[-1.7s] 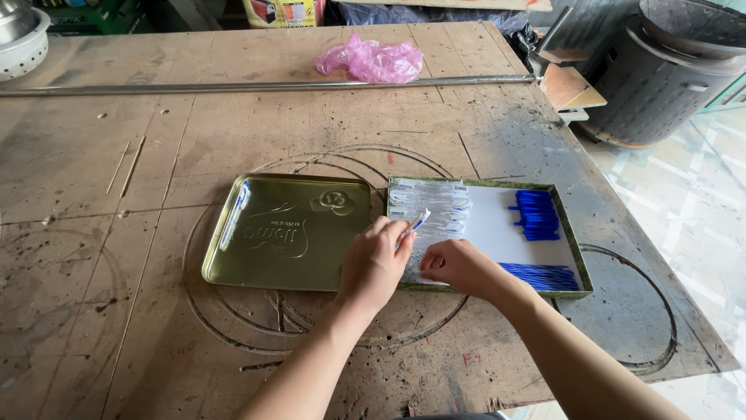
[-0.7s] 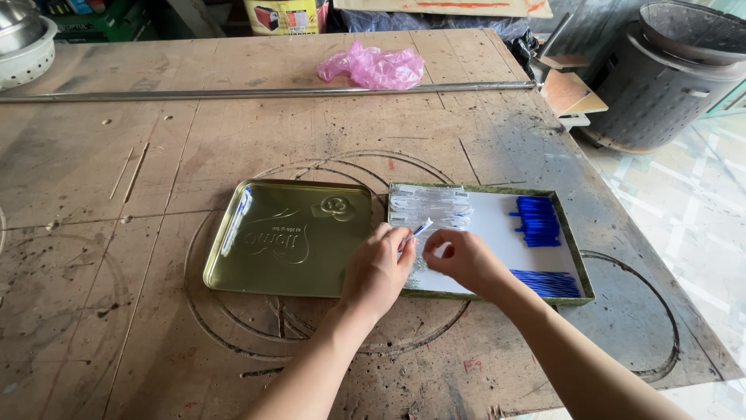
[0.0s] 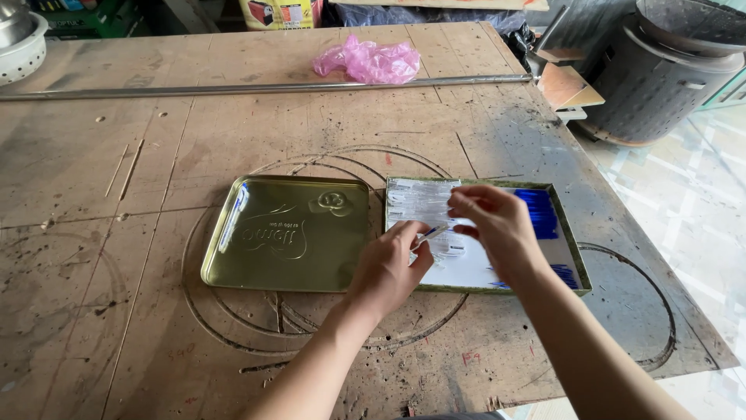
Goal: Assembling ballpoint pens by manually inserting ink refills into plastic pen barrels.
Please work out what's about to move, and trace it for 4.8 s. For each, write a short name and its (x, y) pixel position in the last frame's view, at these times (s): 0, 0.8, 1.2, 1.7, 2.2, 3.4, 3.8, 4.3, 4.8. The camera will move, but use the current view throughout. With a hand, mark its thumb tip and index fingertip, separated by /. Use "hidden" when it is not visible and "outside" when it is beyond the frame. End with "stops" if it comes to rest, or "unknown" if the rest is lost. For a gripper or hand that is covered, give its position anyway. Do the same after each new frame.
blue ink refill: hidden hidden hidden hidden hidden (454, 218) (451, 196) (475, 194) (482, 187)
left hand: (427, 245)/(430, 233) (414, 239)/(419, 228) (419, 240)/(424, 227) (419, 238)/(422, 225) (417, 240)/(420, 228) (436, 234)/(430, 242) (442, 230)/(435, 235) stops
right hand: (453, 196)/(453, 192) (434, 203)/(437, 202) (435, 209)/(438, 210) (463, 210)/(461, 217) (530, 271)/(527, 265) (476, 209)/(468, 199) (440, 225)/(437, 215) (462, 205)/(453, 207) (468, 198)/(465, 189)

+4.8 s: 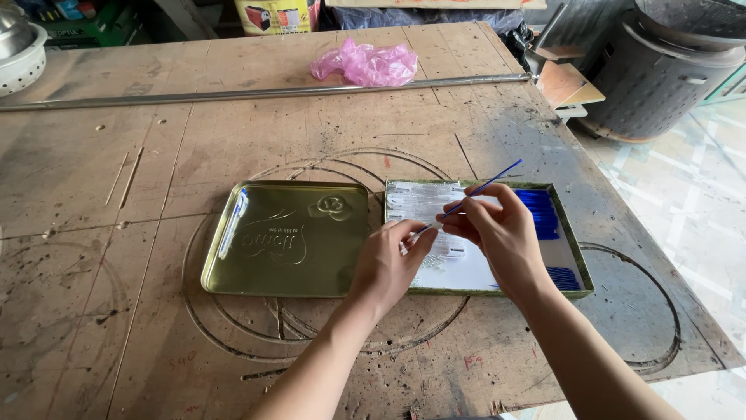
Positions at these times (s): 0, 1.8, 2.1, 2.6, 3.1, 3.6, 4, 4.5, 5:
clear pen barrel: (422, 231) (419, 239) (413, 238) (402, 244) (406, 241) (420, 217) (424, 206) stops
blue pen plunger: hidden hidden hidden hidden (539, 227) (505, 160) (463, 171) (455, 180) (443, 192)
left hand: (438, 227)/(430, 235) (434, 234)/(427, 237) (426, 235)/(420, 238) (416, 239)/(410, 239) (420, 238)/(416, 239) (435, 215)/(439, 200) (436, 208)/(440, 189) (432, 208)/(437, 189) (431, 207)/(430, 196)

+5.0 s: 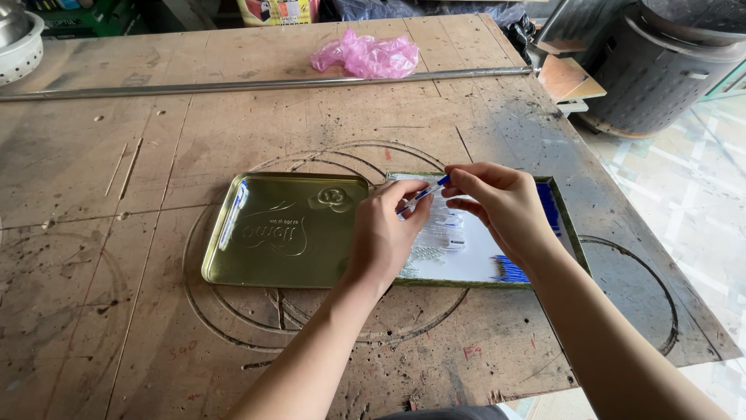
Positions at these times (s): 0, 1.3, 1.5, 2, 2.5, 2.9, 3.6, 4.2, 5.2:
clear pen barrel: (420, 197) (415, 209) (412, 198) (412, 200) (407, 207) (407, 193) (251, 202) (244, 187) (232, 208)
blue pen plunger: (442, 182) (434, 204) (437, 187) (438, 187) (434, 196) (438, 178) hidden hidden hidden
left hand: (430, 197)/(429, 186) (412, 217)/(408, 195) (414, 208)/(412, 196) (408, 208)/(405, 195) (402, 214)/(385, 171) (408, 202)/(404, 194) (257, 213)/(251, 209) (243, 199)/(230, 193) (358, 241)/(365, 235)
right hand: (452, 177)/(445, 172) (455, 199)/(444, 206) (464, 192)/(447, 199) (468, 200)/(451, 181) (463, 214)/(440, 188) (467, 213)/(454, 180) (478, 211)/(467, 184) (484, 209)/(472, 186) (461, 180)/(463, 174)

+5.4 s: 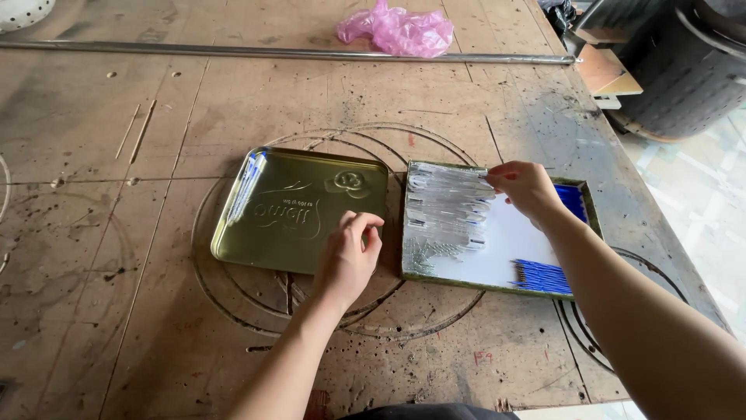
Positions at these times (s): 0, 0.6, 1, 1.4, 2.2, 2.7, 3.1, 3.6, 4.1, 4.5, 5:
clear pen barrel: (469, 175) (470, 185) (473, 213) (457, 212) (440, 221) (448, 223) (449, 228) (439, 230) (442, 226) (449, 215) (446, 219)
left hand: (372, 231)/(380, 226) (440, 196)/(439, 179) (460, 221)/(465, 206) (442, 222)/(446, 213) (430, 231)/(432, 223) (435, 234)/(436, 226) (438, 240)/(440, 231) (430, 239)/(432, 232) (437, 241)/(436, 233) (454, 228)/(452, 238) (443, 235)/(445, 245)
right hand: (491, 176)/(492, 171) (503, 180)/(498, 173) (584, 209)/(581, 209) (564, 257)/(562, 254) (570, 267)/(566, 263) (553, 275)/(556, 275) (442, 265)/(437, 260) (425, 270)/(429, 266) (436, 262)/(454, 261) (458, 232)/(451, 228) (472, 211)/(464, 207)

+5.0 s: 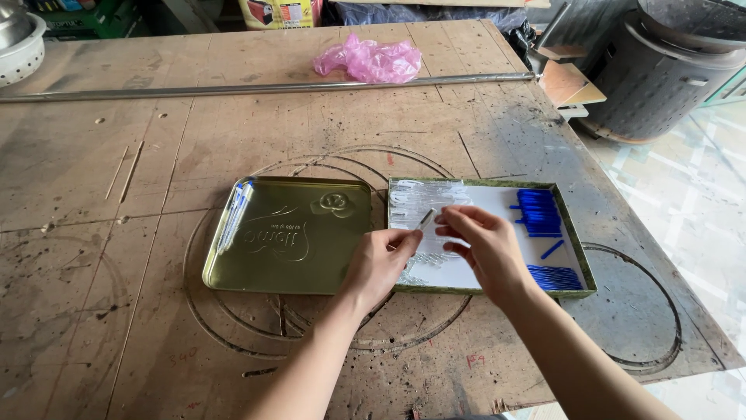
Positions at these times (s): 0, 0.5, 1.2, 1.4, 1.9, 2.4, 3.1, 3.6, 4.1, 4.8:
clear pen barrel: (422, 223) (425, 226) (416, 221) (416, 223) (415, 223) (413, 224) (425, 231) stops
blue ink refill: hidden hidden hidden hidden hidden (527, 268) (463, 247) (461, 239) (477, 222) (494, 187)
left hand: (421, 237)/(424, 248) (426, 239)/(419, 233) (419, 234)/(412, 227) (417, 235)/(411, 231) (416, 235)/(409, 231) (416, 236)/(408, 232) (444, 250)/(437, 252) (439, 250)/(434, 265) (446, 246)/(438, 261) (436, 241)/(433, 241)
right hand: (445, 213)/(439, 212) (452, 204)/(448, 202) (491, 225)/(494, 226) (524, 252)/(527, 248) (527, 266)/(529, 263) (528, 272)/(528, 270) (477, 250)/(472, 248) (481, 234)/(471, 225) (463, 228)/(452, 230) (478, 194)/(465, 189)

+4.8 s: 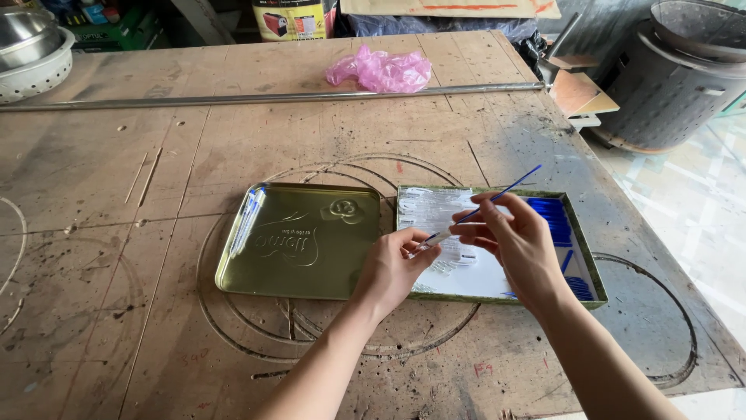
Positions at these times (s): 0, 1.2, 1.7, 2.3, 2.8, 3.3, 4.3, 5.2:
clear pen barrel: (431, 240) (423, 240) (417, 240) (415, 240) (432, 236) (430, 236) (423, 231) (421, 238)
blue ink refill: (498, 195) (456, 221) (416, 242) (414, 241) (430, 238) hidden hidden hidden
blue pen plunger: (567, 261) (567, 261) (567, 261) (550, 253) (531, 220) (475, 207) (449, 213) (438, 231)
left hand: (440, 247)/(438, 247) (440, 243)/(436, 240) (427, 244)/(423, 244) (427, 242)/(422, 243) (438, 247)/(435, 238) (439, 246)/(441, 224) (442, 226)/(438, 224) (435, 240)/(428, 221)
right hand: (482, 201)/(470, 196) (449, 227)/(444, 223) (530, 238)/(529, 238) (561, 253)/(548, 258) (523, 233)/(519, 217) (472, 201)/(469, 187) (450, 207)/(450, 197) (440, 226)/(436, 224)

